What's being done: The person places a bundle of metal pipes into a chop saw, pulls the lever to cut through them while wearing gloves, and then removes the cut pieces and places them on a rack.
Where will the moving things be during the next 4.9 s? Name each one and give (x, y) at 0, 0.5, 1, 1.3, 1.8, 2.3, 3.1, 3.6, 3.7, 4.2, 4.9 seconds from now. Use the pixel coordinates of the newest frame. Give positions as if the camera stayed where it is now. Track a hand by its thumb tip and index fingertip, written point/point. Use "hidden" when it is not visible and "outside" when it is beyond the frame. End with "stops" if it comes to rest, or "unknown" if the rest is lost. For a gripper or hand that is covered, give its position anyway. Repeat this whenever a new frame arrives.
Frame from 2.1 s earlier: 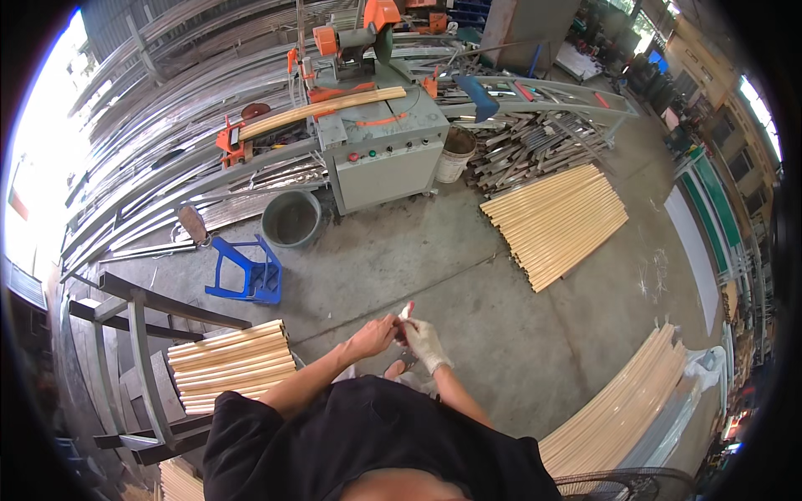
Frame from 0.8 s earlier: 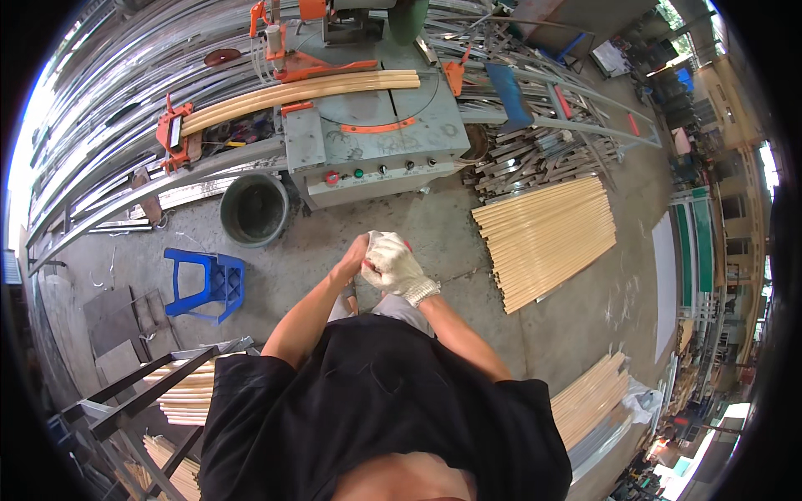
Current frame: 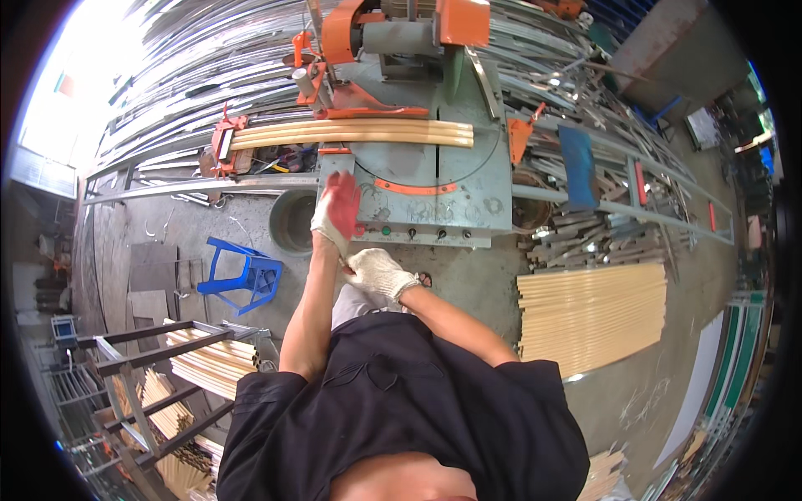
left hand: (354, 201)/(358, 190) (361, 261)/(363, 260) (354, 325)/(352, 319) (355, 357)/(351, 349) (323, 418)/(321, 412) (328, 432)/(326, 430) (352, 482)/(357, 479) (325, 484)/(327, 475) (322, 482)/(323, 472) (306, 487)/(303, 474) (291, 481)/(287, 469)
right hand: (346, 274)/(356, 270) (341, 295)/(346, 298) (330, 345)/(326, 341) (332, 403)/(329, 406) (333, 459)/(334, 459) (333, 475)/(334, 475) outside outside outside outside outside

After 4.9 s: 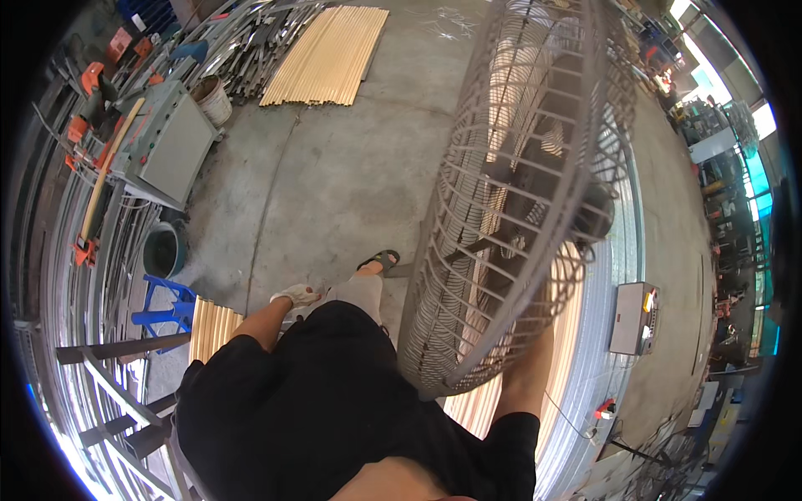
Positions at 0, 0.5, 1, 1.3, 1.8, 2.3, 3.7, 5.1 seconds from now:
black pedestal fan: (526, 200) (545, 202) (543, 213) (543, 213) (543, 213) hidden hidden hidden
left hand: (320, 296)/(309, 301) (312, 284)/(305, 288) (285, 265)/(288, 260) (261, 248)/(264, 249) (213, 195)/(216, 202) (208, 197)/(213, 200) (160, 133)/(163, 139) (98, 180)/(96, 185)
right hand: (537, 283)/(546, 280) (553, 356)/(557, 357) (518, 347)/(516, 351) (426, 269)/(424, 274) (378, 167)/(379, 171) (272, 104)/(277, 107) (190, 109)/(195, 109) (173, 129)/(179, 126)

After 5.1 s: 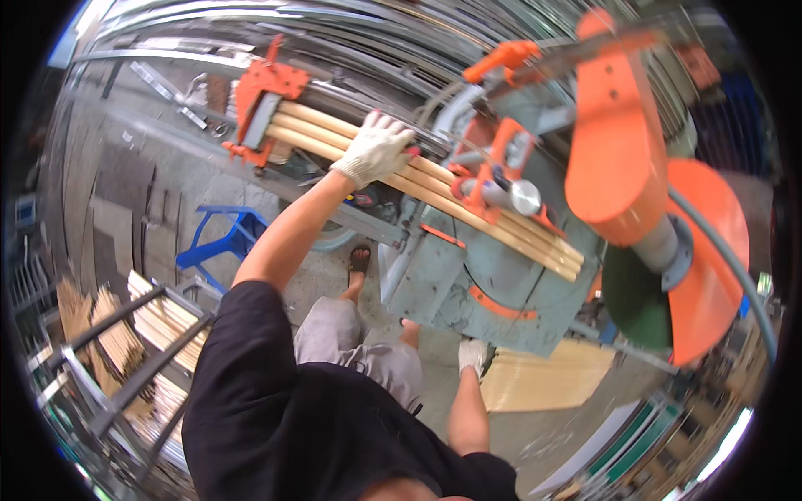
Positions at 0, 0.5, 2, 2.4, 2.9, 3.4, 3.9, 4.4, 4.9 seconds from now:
left hand: (417, 157)/(407, 141) (407, 166)/(407, 145) (295, 369)/(285, 363) (299, 356)/(290, 346) (397, 327)/(388, 317) (427, 305)/(409, 301) (415, 310)/(408, 306) (411, 323)/(405, 312) (294, 390)/(289, 387)
right hand: (467, 338)/(469, 344) (463, 336)/(467, 337) (506, 333)/(502, 335) (508, 337)/(512, 337) (507, 352)/(512, 349) (448, 404)/(448, 401) (500, 353)/(506, 352) (508, 338)/(509, 342) (511, 329)/(507, 334)

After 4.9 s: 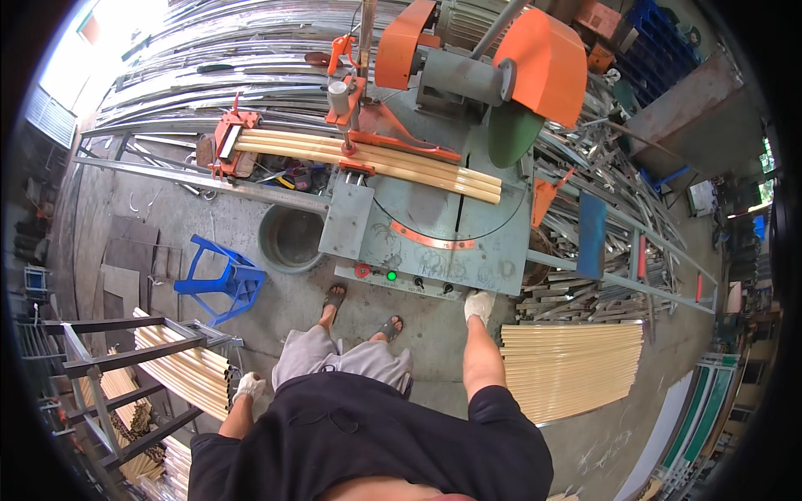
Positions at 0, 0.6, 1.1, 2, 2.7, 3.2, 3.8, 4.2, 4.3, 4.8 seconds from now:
orange chop saw head with lever: (479, 79) (479, 79) (480, 73) (462, 138) (448, 140) (436, 138) (443, 147) (434, 149) (433, 152) (426, 153)
left hand: (267, 379)/(264, 379) (257, 300)/(258, 302) (250, 336)/(248, 339) (300, 309)/(304, 310) (280, 329)/(278, 323) (483, 467)/(514, 420) (549, 427)/(522, 390) (545, 419)/(515, 391) (542, 419)/(515, 390) (530, 421)/(509, 382)

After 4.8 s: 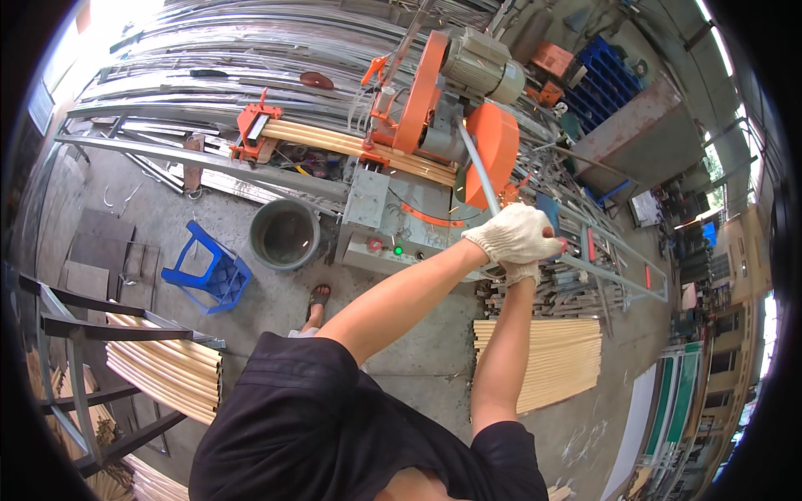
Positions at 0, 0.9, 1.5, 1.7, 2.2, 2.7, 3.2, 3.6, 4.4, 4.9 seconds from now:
orange chop saw head with lever: (454, 135) (453, 139) (456, 133) (464, 108) (470, 100) (474, 94) stops
left hand: (561, 248)/(537, 244) (550, 257)/(529, 255) (517, 260)/(525, 240) (412, 233)/(416, 206) (343, 229)/(342, 218) (316, 270)/(308, 273) (330, 294)/(323, 303) (332, 277)/(325, 278) (306, 233)/(300, 229) (321, 152)/(331, 131)
right hand: (509, 221)/(512, 228) (502, 231)/(504, 236) (504, 225)/(509, 230) (550, 99)/(567, 110) unknown

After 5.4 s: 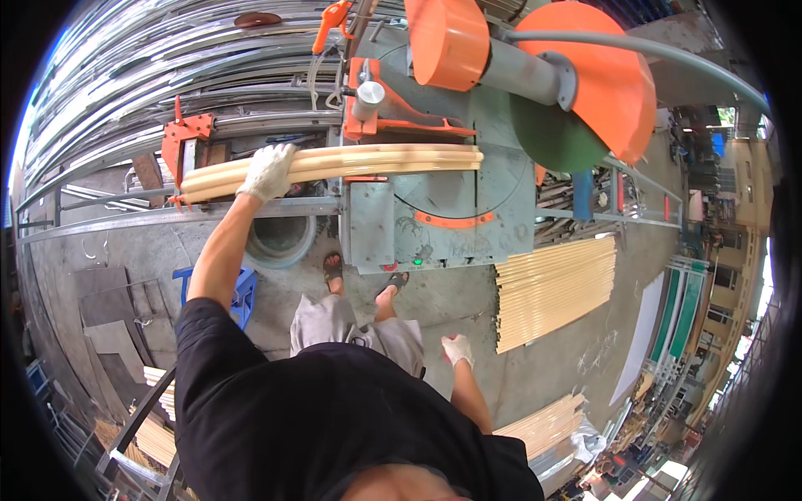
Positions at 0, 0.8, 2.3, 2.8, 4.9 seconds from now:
bundle of beige metal pipes: (328, 163) (255, 340) (275, 434) (202, 392) hidden
left hand: (285, 172)/(291, 151) (270, 350)/(259, 345) (277, 438)/(278, 445) (227, 394)/(231, 402) (452, 321)/(450, 323)
right hand: (444, 338)/(448, 342) (437, 324)/(440, 323) (378, 346)/(382, 342) (361, 361)/(367, 355) (466, 409)/(459, 413)

